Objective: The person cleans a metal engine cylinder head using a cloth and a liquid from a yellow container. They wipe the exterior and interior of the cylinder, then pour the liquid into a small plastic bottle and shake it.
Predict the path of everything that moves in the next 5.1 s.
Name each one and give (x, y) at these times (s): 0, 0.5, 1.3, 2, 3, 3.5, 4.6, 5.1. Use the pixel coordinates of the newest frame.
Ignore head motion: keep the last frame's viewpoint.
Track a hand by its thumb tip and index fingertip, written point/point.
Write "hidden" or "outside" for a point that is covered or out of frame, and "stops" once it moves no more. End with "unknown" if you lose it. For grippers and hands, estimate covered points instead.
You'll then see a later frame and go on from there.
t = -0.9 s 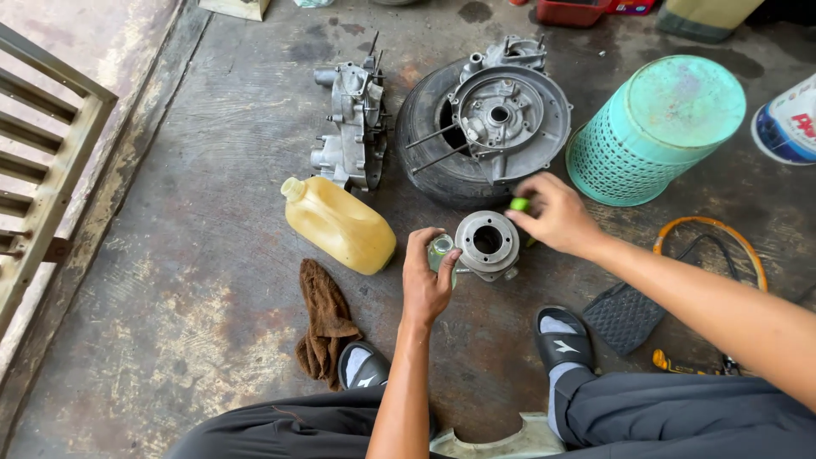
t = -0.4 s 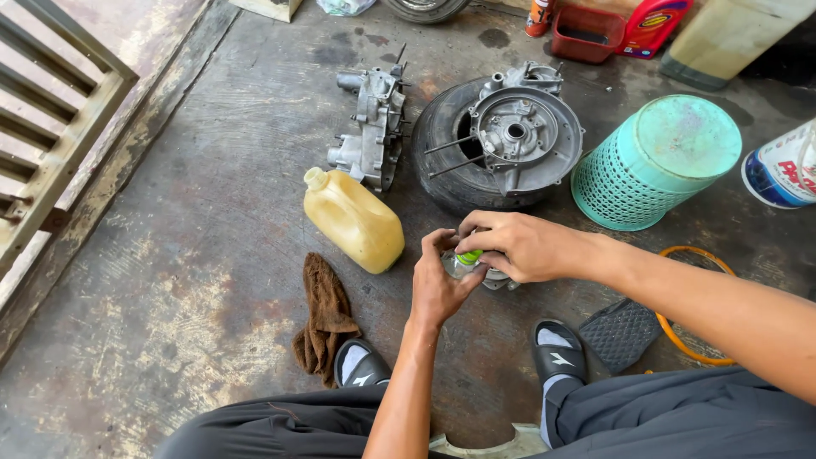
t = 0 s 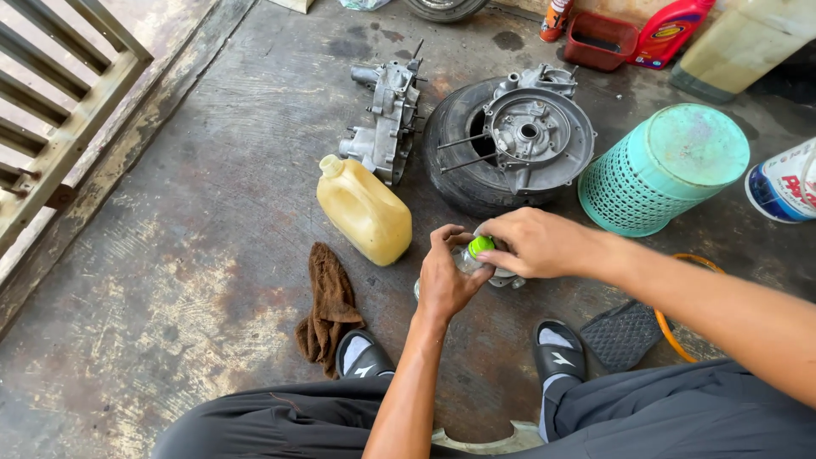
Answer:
clear plastic bottle: (459, 263) (459, 262) (443, 258) (449, 217) (423, 198) (434, 190) (402, 193) (403, 194)
green bottle cap: (481, 246) (482, 246) (467, 239) (488, 184) (477, 153) (484, 137) (469, 191) (466, 201)
left hand: (489, 267)/(457, 231) (489, 266)/(452, 230) (476, 251)/(439, 229) (323, 231)/(316, 213) (360, 225)/(375, 211) (378, 230)/(385, 211) (329, 227)/(292, 199) (275, 240)/(294, 225)
right hand: (483, 262)/(483, 242) (481, 264)/(477, 244) (473, 254)/(466, 237) (485, 191)/(482, 174) (483, 160)/(471, 133) (453, 177)/(447, 156) (461, 202)/(456, 179) (461, 204)/(453, 198)

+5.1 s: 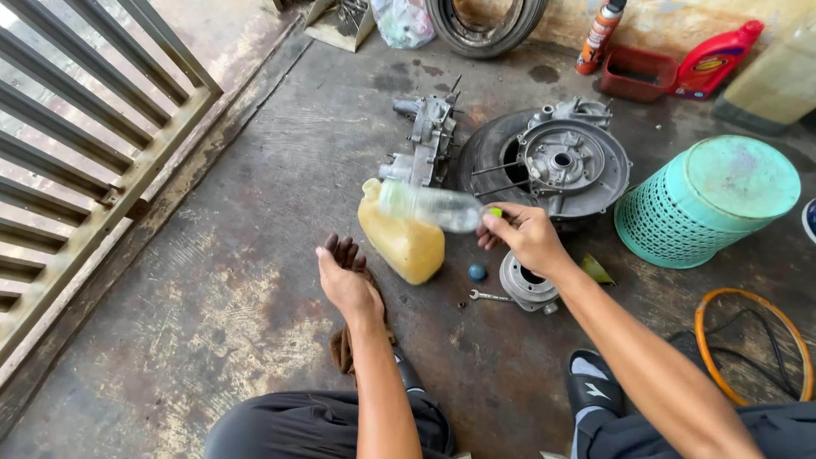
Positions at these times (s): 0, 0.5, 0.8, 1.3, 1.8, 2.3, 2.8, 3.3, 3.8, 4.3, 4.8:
clear plastic bottle: (433, 207) (429, 209) (408, 246) (437, 248) (467, 224) (455, 242) (467, 217) (468, 217) (487, 211) (489, 214) (484, 210)
green bottle cap: (493, 214) (490, 218) (461, 259) (421, 311) (435, 260) (439, 296) (428, 272) (423, 270) (420, 253) (415, 232) (410, 235)
left hand: (317, 246)/(334, 233) (331, 242)/(348, 230) (366, 233)/(358, 218) (431, 238)/(418, 209) (331, 242)/(345, 221) (348, 240)/(364, 226) (394, 238)/(401, 230) (409, 244)/(407, 221) (441, 242)/(440, 212) (452, 253)/(418, 209) (429, 242)/(418, 215)
right hand: (489, 217)/(481, 211) (488, 217)/(475, 207) (457, 260)/(449, 244) (439, 276)/(431, 240) (442, 252)/(453, 225) (451, 267)/(453, 229) (462, 230)/(465, 207) (465, 222)/(466, 208) (480, 216)/(483, 195) (490, 239)/(494, 188) (500, 219)/(485, 190)

